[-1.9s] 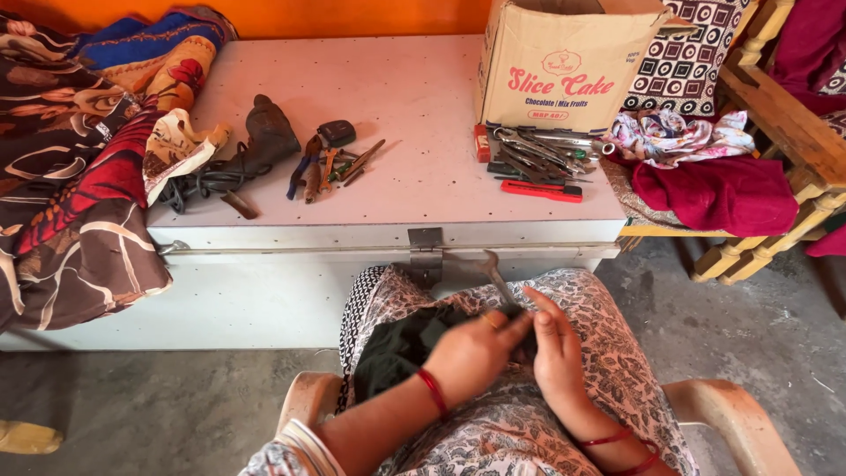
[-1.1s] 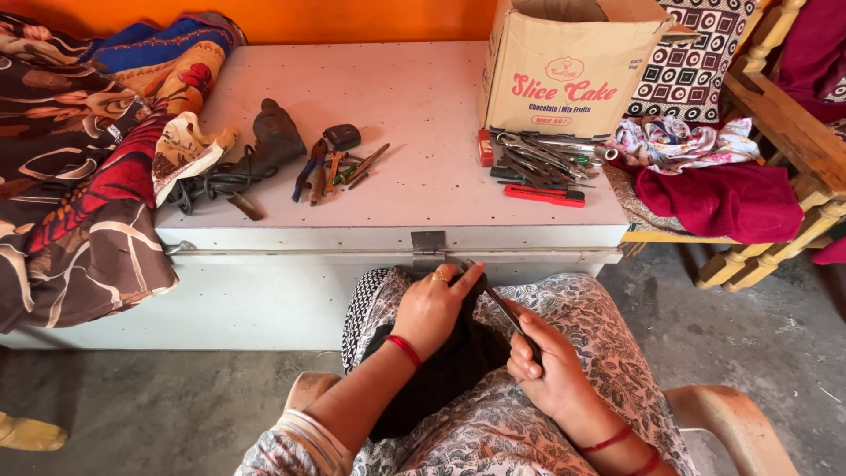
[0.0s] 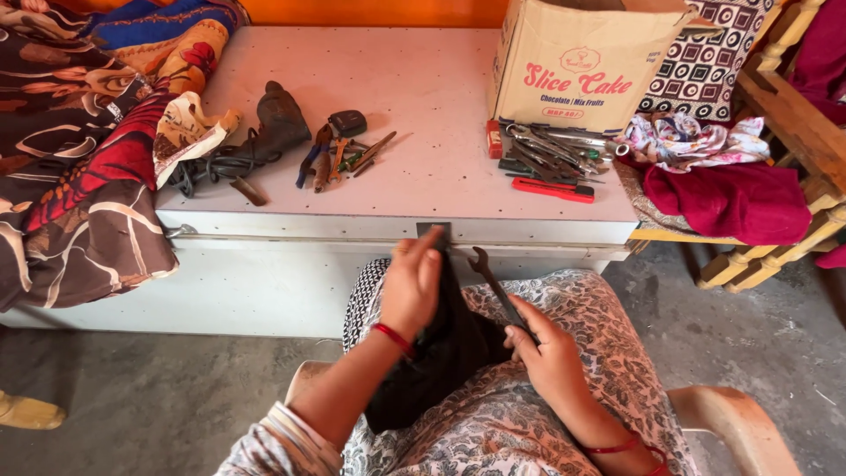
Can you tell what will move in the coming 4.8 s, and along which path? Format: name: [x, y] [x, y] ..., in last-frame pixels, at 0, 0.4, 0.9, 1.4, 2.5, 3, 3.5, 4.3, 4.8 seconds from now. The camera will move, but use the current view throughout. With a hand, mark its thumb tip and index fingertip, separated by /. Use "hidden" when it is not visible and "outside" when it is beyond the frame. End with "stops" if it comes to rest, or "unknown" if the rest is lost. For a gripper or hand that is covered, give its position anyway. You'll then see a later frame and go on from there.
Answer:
metal open-end wrench: [505, 299] [496, 294] [498, 296] [500, 298] [486, 312] [492, 307] stops
black cloth: [436, 350] [406, 341] [409, 343] [410, 350] [431, 360] [436, 356] [442, 367] [435, 354] [441, 354]
left hand: [432, 252]/[436, 229] [499, 327]/[520, 308] [495, 322]/[516, 302] [493, 321]/[514, 302] [439, 278]/[438, 248] [434, 269]/[451, 245] [466, 301]/[492, 277] [425, 277]/[437, 259] [449, 270]/[463, 269]
right hand: [508, 332]/[512, 291] [516, 334]/[537, 281] [518, 331]/[531, 284] [517, 330]/[526, 287] [501, 335]/[501, 304] [505, 329]/[507, 300] [509, 334]/[509, 306] stops

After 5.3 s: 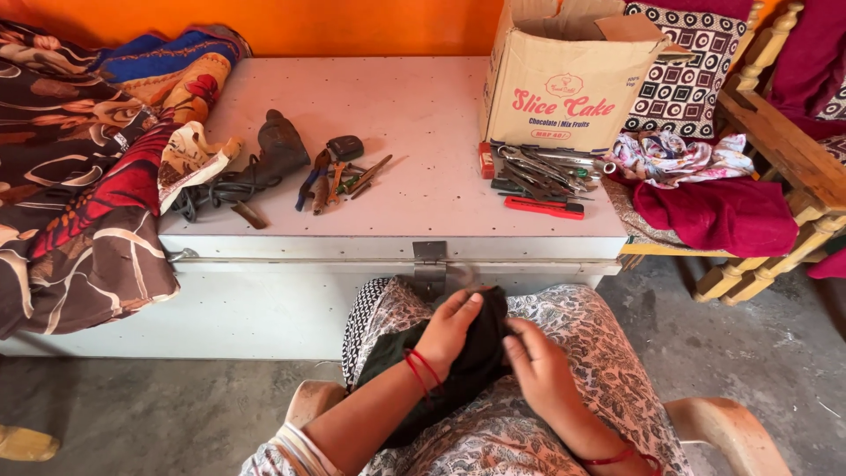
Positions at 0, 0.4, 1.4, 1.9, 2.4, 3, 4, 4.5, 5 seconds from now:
metal open-end wrench: [486, 307] [516, 328] [518, 316] [510, 325] [505, 312] [512, 318] [493, 312] [490, 318] [508, 330]
black cloth: [443, 373] [414, 362] [425, 364] [436, 382] [409, 358] [430, 378] [406, 357] [406, 357] [436, 385]
left hand: [470, 299]/[482, 298] [510, 344]/[500, 343] [421, 273]/[414, 255] [470, 316]/[491, 298] [492, 335]/[514, 311] [476, 318]/[500, 299] [497, 348]/[509, 320] [485, 342]/[499, 312] [471, 333]/[484, 302]
right hand: [506, 339]/[503, 322] [525, 329]/[520, 315] [537, 329]/[532, 323] [512, 345]/[520, 311] [527, 341]/[533, 305] [526, 339]/[531, 311] [518, 343]/[517, 315] stops

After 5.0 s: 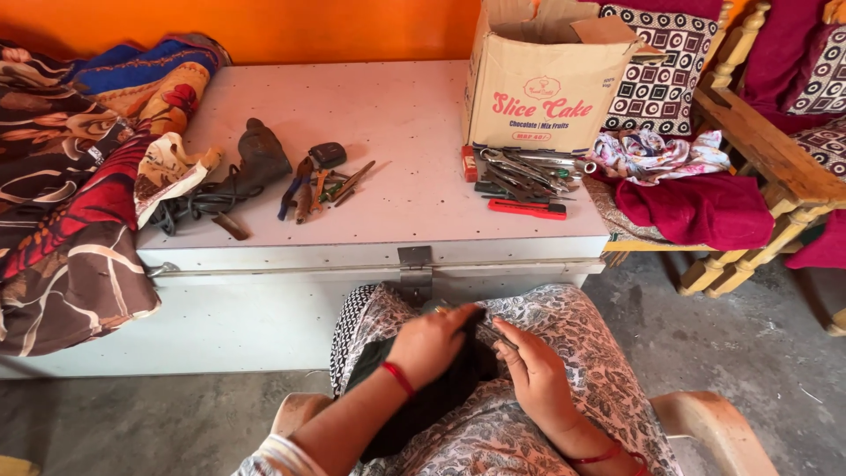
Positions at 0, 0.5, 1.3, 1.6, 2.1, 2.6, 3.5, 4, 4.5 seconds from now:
metal open-end wrench: [494, 332] [491, 334] [496, 330] [478, 316] [482, 322] [469, 334] [456, 337] [473, 332] [492, 321]
black cloth: [426, 390] [430, 385] [429, 383] [395, 360] [431, 376] [429, 383] [419, 384] [427, 386] [426, 388]
left hand: [459, 336]/[470, 304] [448, 319]/[457, 299] [451, 317]/[471, 292] [475, 342]/[495, 317] [436, 305]/[445, 272] [450, 298]/[445, 296] [432, 286]/[432, 301] [450, 296]/[441, 291] [438, 300]/[442, 280]
right hand: [500, 346]/[497, 319] [497, 348]/[494, 325] [500, 341]/[505, 310] [501, 338]/[499, 307] [499, 344]/[499, 316] [485, 354]/[479, 334] [475, 362]/[475, 345] [488, 351]/[488, 336] [514, 332]/[498, 327]

